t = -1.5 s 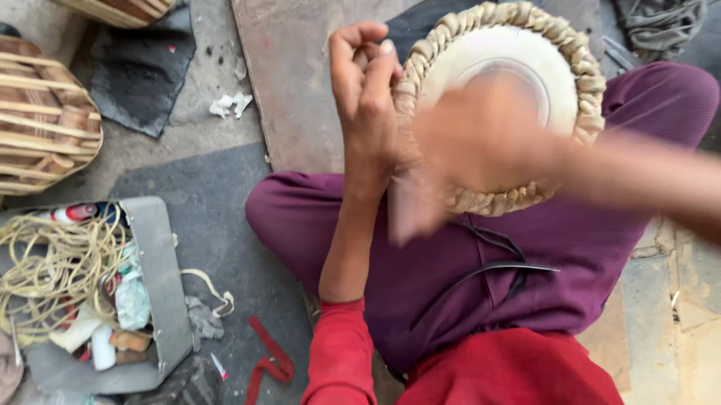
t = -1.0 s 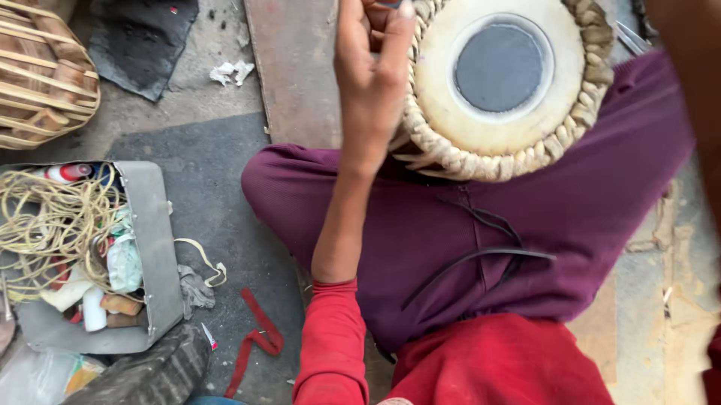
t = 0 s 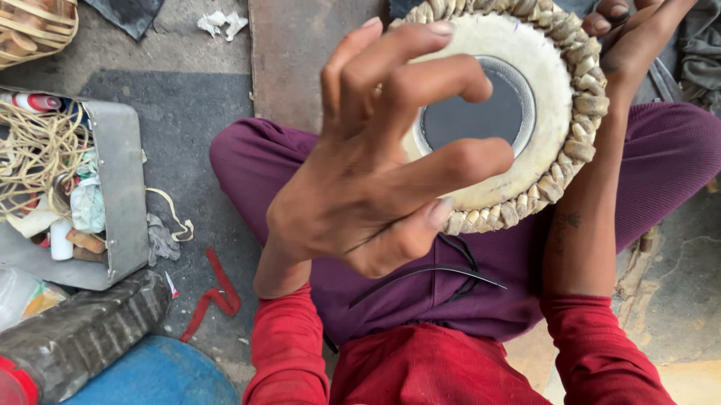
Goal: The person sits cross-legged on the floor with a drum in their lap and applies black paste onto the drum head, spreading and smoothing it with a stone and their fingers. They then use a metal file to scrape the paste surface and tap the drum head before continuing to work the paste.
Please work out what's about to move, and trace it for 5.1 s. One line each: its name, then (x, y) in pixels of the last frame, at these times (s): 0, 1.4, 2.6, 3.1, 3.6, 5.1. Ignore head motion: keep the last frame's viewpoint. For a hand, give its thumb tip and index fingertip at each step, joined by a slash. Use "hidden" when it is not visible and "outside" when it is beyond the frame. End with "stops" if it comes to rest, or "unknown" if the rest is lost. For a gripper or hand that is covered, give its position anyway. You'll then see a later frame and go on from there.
tabla drum with braided rim: (479, 113) (463, 107) (478, 107) (539, 77) (526, 60) (522, 61)
smooth black stone: hidden hidden (576, 99) (554, 75) (533, 52) hidden
left hand: (442, 211)/(487, 159) (460, 242)/(452, 139) (383, 154)/(352, 82) (440, 119)/(413, 69) (443, 101)/(408, 67) (448, 127)/(427, 66)
right hand: outside/(634, 9) outside outside/(594, 28) (484, 75)/(465, 46) outside (446, 77)/(443, 49)

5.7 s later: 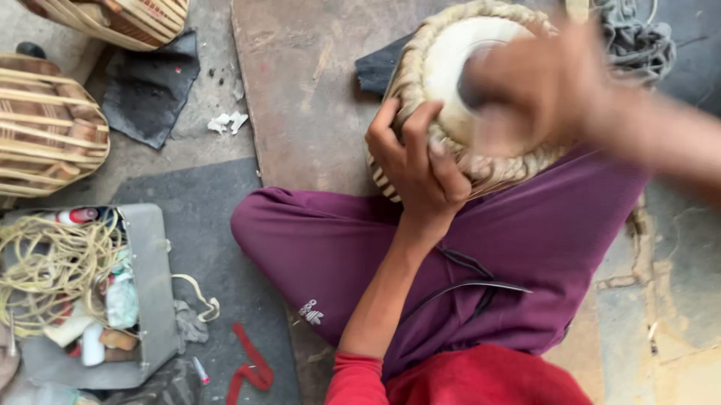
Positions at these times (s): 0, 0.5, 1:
tabla drum with braided rim: (479, 101) (462, 120) (446, 147)
smooth black stone: (475, 81) (558, 38) hidden
left hand: (445, 148)/(431, 105) (402, 170)/(398, 135) (441, 197)/(401, 168)
right hand: (481, 96)/(476, 92) (551, 18)/(527, 40) (573, 66)/(523, 74)

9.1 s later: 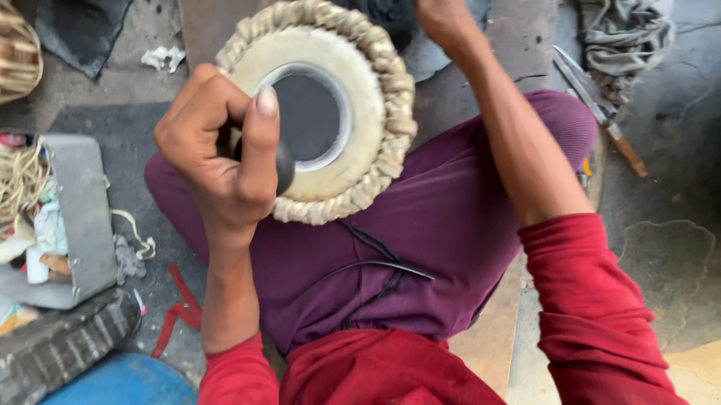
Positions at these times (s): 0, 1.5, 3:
tabla drum with braided rim: (306, 115) (238, 96) (383, 90)
smooth black stone: (270, 166) (154, 187) hidden
flat curved metal file: (363, 263) (363, 263) (383, 273)
left hand: (277, 97)/(253, 137) (183, 61)/(176, 57) (372, 317)/(385, 290)
right hand: outside/(414, 9) (472, 167)/(490, 122) (487, 49)/outside

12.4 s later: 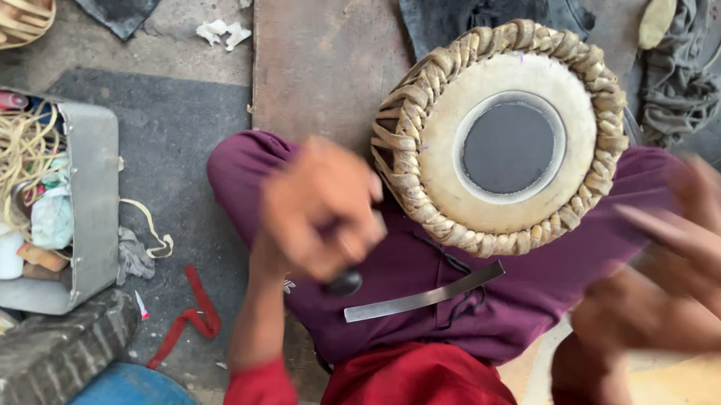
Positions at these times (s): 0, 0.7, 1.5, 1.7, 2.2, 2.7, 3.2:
tabla drum with braided rim: (505, 141) (503, 145) (503, 151) (500, 152) (503, 156) (473, 199) (479, 195)
smooth black stone: (342, 279) (327, 232) (327, 232) (327, 232) (327, 232) hidden hidden
left hand: (383, 212)/(370, 206) (522, 59)/(526, 24) (516, 67)/(522, 30) (512, 69)/(520, 29) (510, 78)/(518, 36) (464, 185)/(451, 155) (469, 196)/(457, 163)
right hand: (594, 261)/(665, 224) (470, 266)/(488, 192) (510, 251)/(515, 211) (545, 229)/(562, 158) (533, 239)/(534, 216) (554, 35)/outside (505, 60)/(492, 33)

